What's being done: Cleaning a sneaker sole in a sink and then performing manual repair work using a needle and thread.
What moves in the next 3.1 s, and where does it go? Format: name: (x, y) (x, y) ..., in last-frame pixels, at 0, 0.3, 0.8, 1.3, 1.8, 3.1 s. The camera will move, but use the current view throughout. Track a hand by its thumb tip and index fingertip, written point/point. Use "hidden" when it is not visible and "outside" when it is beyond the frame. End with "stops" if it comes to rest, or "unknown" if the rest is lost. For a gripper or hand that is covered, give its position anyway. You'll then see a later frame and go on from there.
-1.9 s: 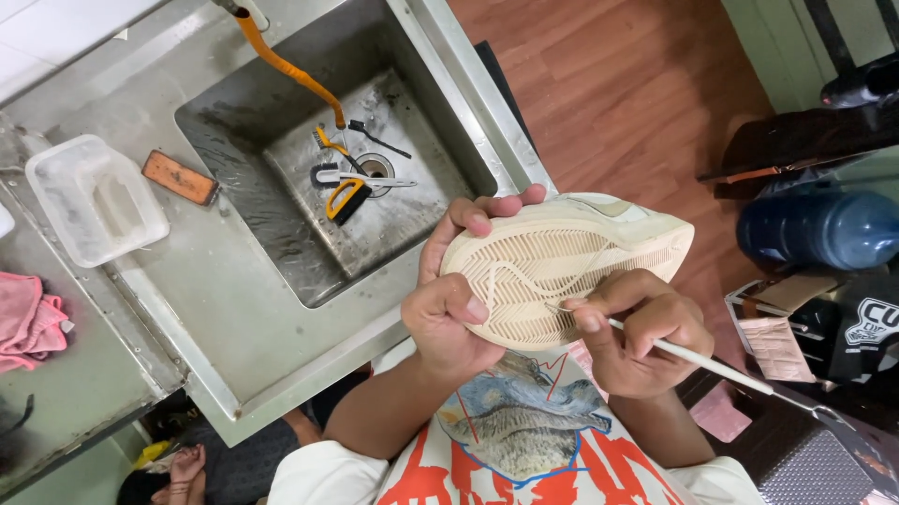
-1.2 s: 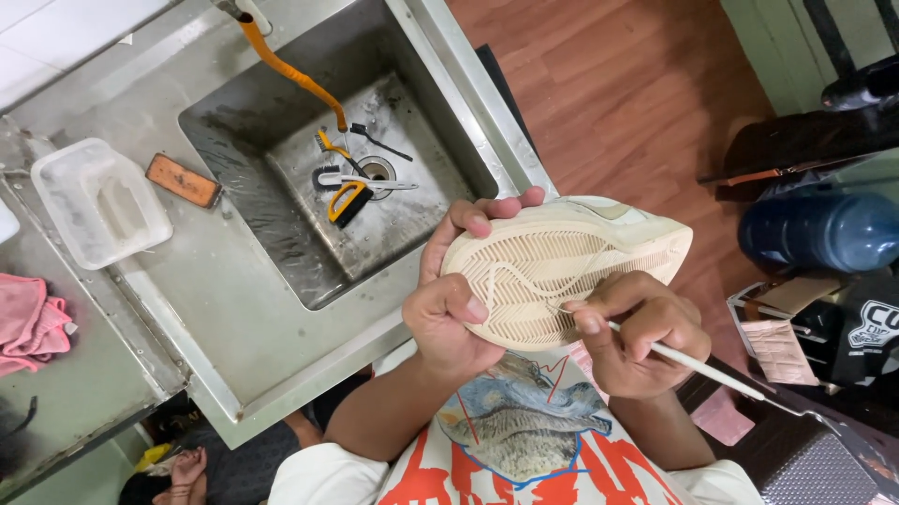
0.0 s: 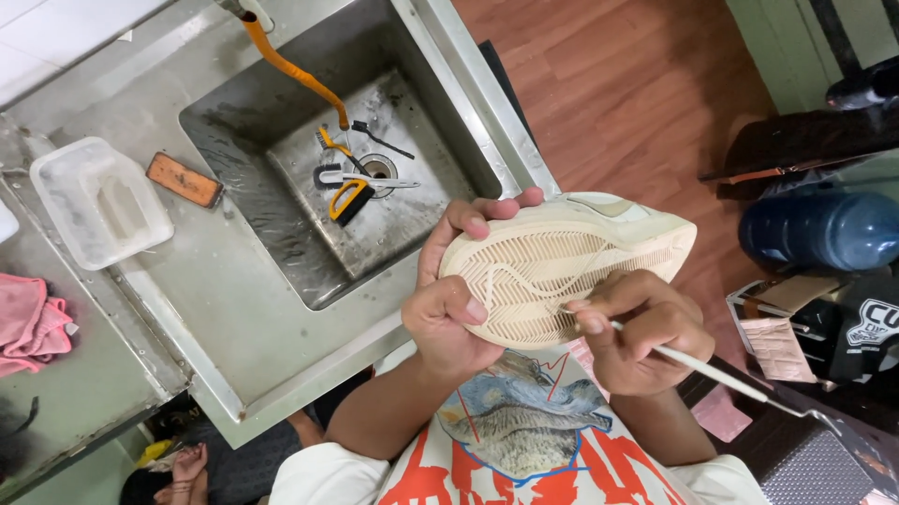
cream-white sneaker: (566, 264) (560, 260) (560, 258) (560, 259) (524, 243) (500, 253)
thin white-handled metal pick tool: (683, 358) (674, 357) (681, 349) (674, 346) hidden (648, 313)
left hand: (473, 316)/(480, 240) (475, 323)/(479, 245) (475, 321)/(480, 240) (473, 317)/(478, 239) (427, 314)/(414, 244) (415, 346)/(393, 272)
right hand: (581, 312)/(630, 352) (577, 307)/(625, 351) (577, 307)/(624, 342) (579, 305)/(621, 345) (664, 340)/(655, 339) (611, 291)/(570, 299)

